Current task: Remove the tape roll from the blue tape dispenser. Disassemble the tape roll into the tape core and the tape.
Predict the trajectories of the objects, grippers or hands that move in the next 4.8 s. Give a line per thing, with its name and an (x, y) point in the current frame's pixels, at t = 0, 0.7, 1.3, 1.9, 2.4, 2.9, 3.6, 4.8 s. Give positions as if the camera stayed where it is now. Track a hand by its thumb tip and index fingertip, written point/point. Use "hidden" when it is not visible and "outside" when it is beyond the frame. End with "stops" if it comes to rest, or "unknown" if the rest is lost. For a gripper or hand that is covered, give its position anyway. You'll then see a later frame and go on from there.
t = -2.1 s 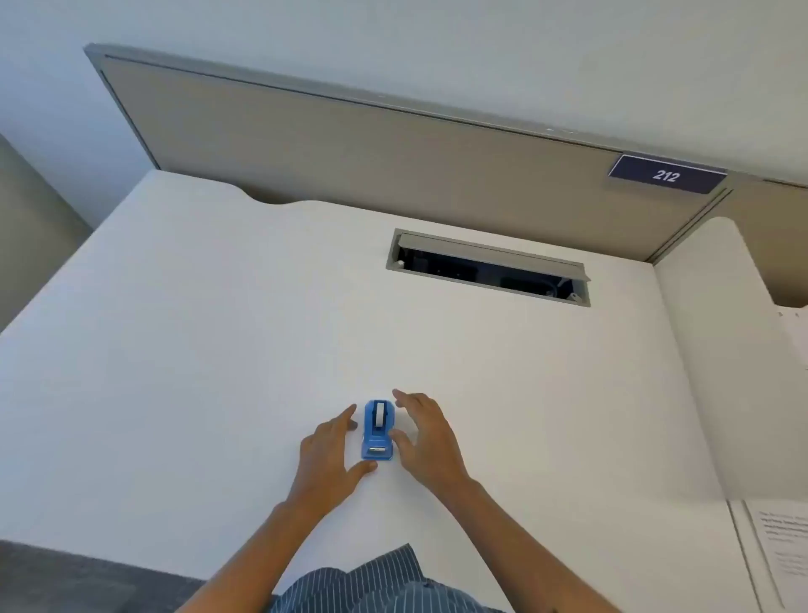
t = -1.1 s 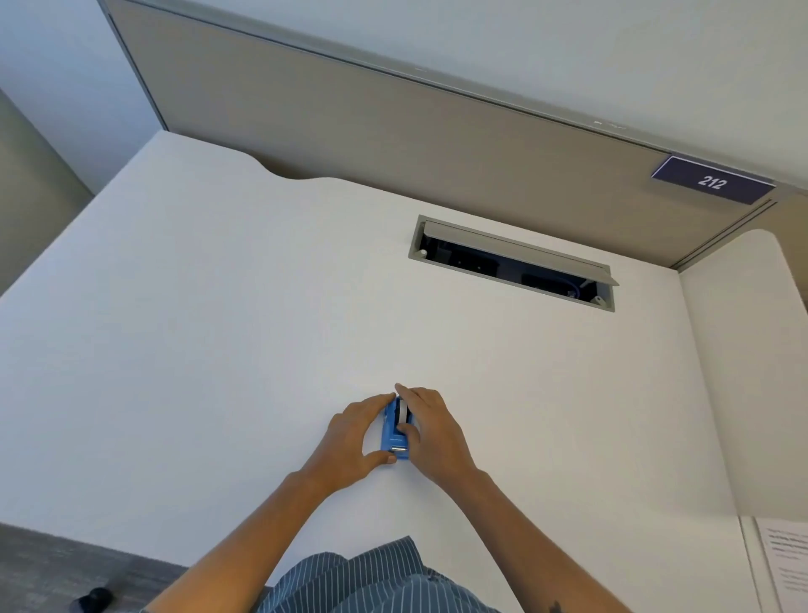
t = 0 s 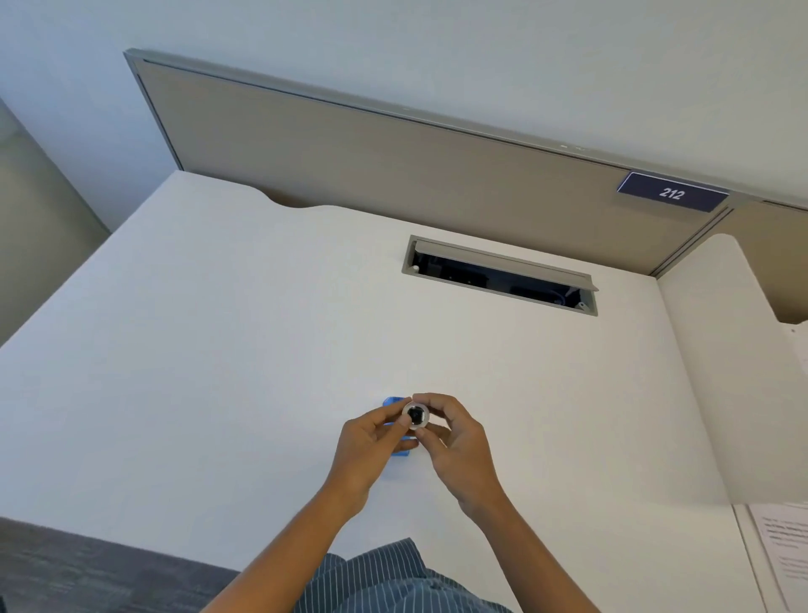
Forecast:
white tape roll: (415, 415) (435, 431) (458, 429) (464, 420) (456, 382) stops
black tape core: (415, 415) (437, 432) (459, 430) (492, 422) (504, 421) (495, 428) (497, 426) (495, 420)
clear beige tape roll: hidden (434, 445) (434, 445) (434, 445) (434, 445) (434, 445) (434, 445) (452, 413)
left hand: (407, 416)/(410, 399) (426, 429)/(433, 425) (450, 424)/(456, 421) (455, 412)/(457, 408) (443, 381)/(444, 378) (442, 381)/(442, 381) (467, 460)/(458, 421) (464, 425)/(461, 401)
right hand: (420, 427)/(415, 401) (440, 437)/(438, 409) (467, 438)/(459, 417) (494, 429)/(494, 410) (505, 426)/(504, 402) (499, 436)/(497, 417) (499, 433)/(501, 416) (497, 426)/(500, 414)

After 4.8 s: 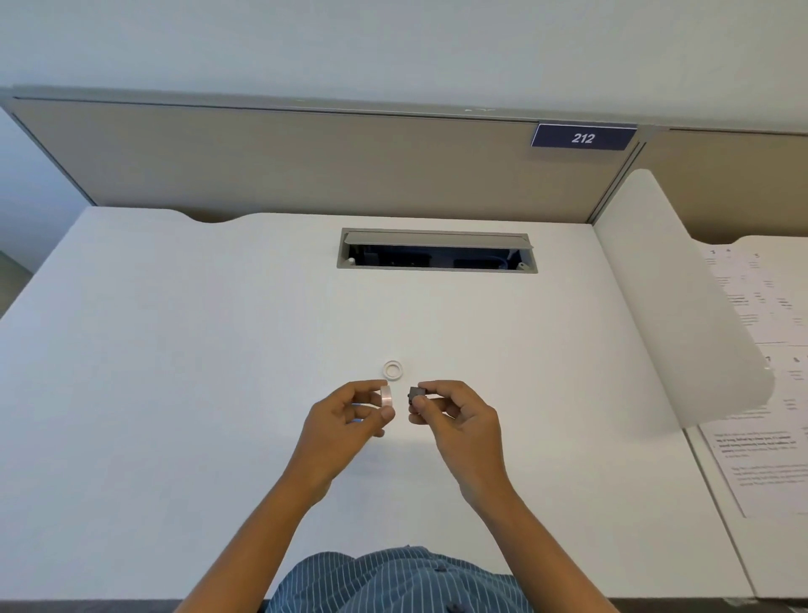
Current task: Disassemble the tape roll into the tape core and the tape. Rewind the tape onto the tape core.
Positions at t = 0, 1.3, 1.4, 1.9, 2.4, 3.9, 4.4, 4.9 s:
black tape core: (417, 396) (407, 397) (408, 398) hidden hidden (378, 400) (356, 395) (344, 392)
clear beige tape roll: (385, 397) (398, 396) (399, 396) (403, 397) (406, 398) (385, 400) (364, 394) (351, 392)
left hand: (389, 407)/(385, 384) (404, 407)/(397, 375) (404, 410)/(399, 376) (405, 411)/(405, 377) (410, 412)/(408, 380) (389, 420)/(380, 378) (363, 406)/(349, 361) (349, 420)/(317, 370)
right hand: (422, 401)/(422, 389) (412, 409)/(406, 386) (411, 407)/(407, 385) (412, 410)/(412, 388) (416, 410)/(413, 391) (394, 400)/(392, 383) (352, 409)/(360, 371) (341, 411)/(343, 377)

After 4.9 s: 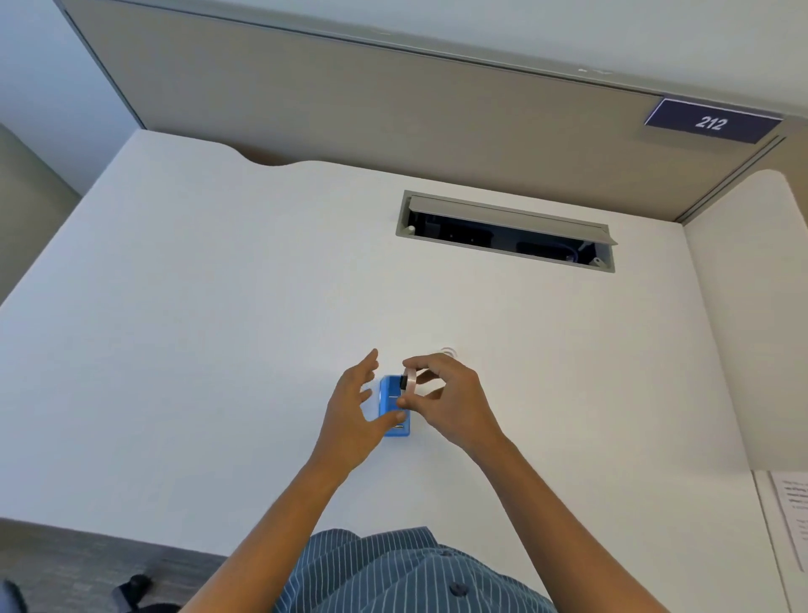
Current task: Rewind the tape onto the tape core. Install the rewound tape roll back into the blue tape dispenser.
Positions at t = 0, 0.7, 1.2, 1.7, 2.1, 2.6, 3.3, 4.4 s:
black tape core: (404, 382) (392, 390) stops
clear beige tape roll: (410, 382) (397, 390) stops
left hand: (407, 413)/(376, 353) (398, 435)/(374, 385) (400, 432)/(378, 384) stops
right hand: (399, 402)/(405, 366) (390, 404)/(390, 376) (390, 404)/(392, 376) (397, 394)/(394, 377) (400, 389)/(396, 378) (404, 387)/(396, 384) (401, 397)/(396, 378) (404, 391)/(399, 384)

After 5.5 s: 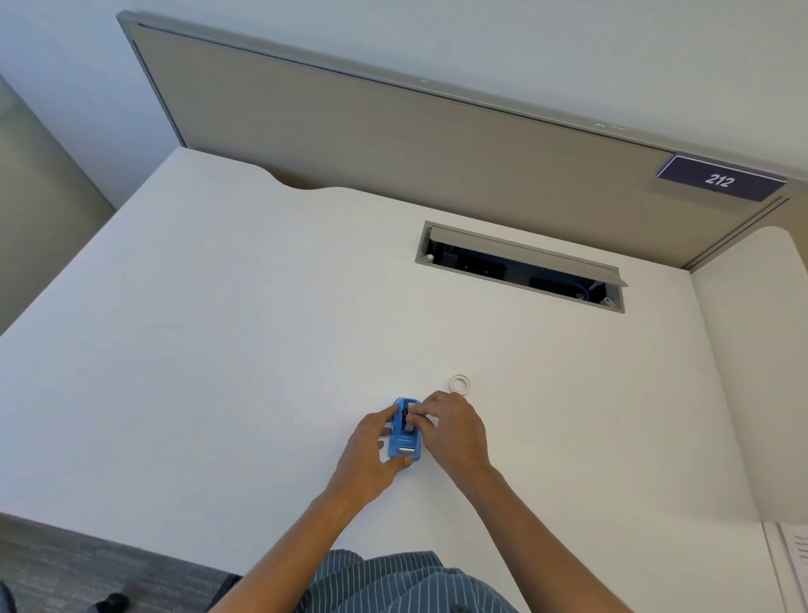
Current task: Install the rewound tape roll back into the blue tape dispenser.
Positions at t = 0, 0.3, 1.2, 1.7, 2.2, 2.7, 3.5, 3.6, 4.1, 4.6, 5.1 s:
left hand: (414, 457)/(394, 409) (414, 458)/(395, 408) (414, 456)/(394, 407) (414, 454)/(393, 407) (412, 458)/(393, 410) (411, 459)/(393, 408) (409, 457)/(401, 393) stops
right hand: (415, 415)/(409, 413) (417, 411)/(412, 413) (413, 412)/(412, 410) (412, 414)/(411, 409) (411, 417)/(408, 411) (419, 421)/(412, 422) (420, 427)/(416, 430) (420, 432)/(416, 434) (416, 447)/(414, 445) (416, 456)/(414, 452) (414, 476)/(409, 473)

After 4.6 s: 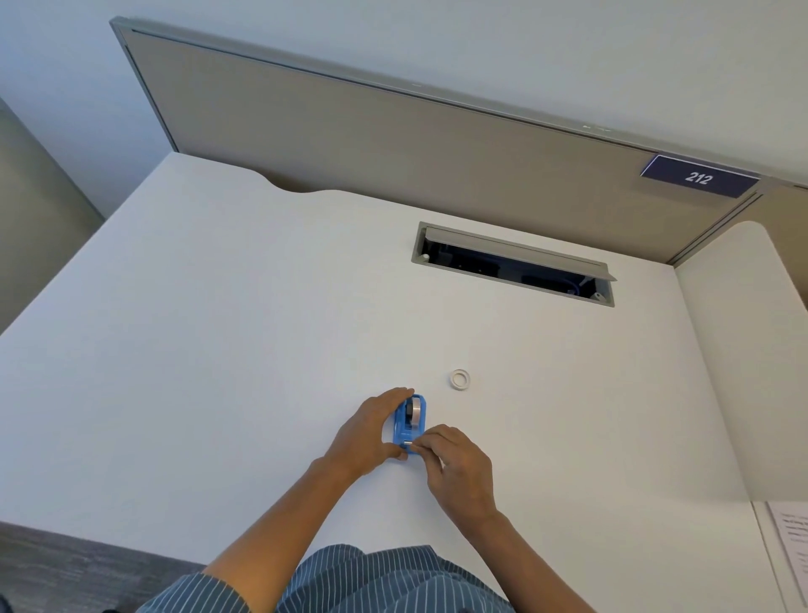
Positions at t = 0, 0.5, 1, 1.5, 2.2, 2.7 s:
right hand: (420, 449)/(418, 445) (419, 469)/(414, 465) (414, 476)/(411, 471) (414, 467)/(411, 461) (417, 446)/(426, 464) (410, 454)/(429, 467)

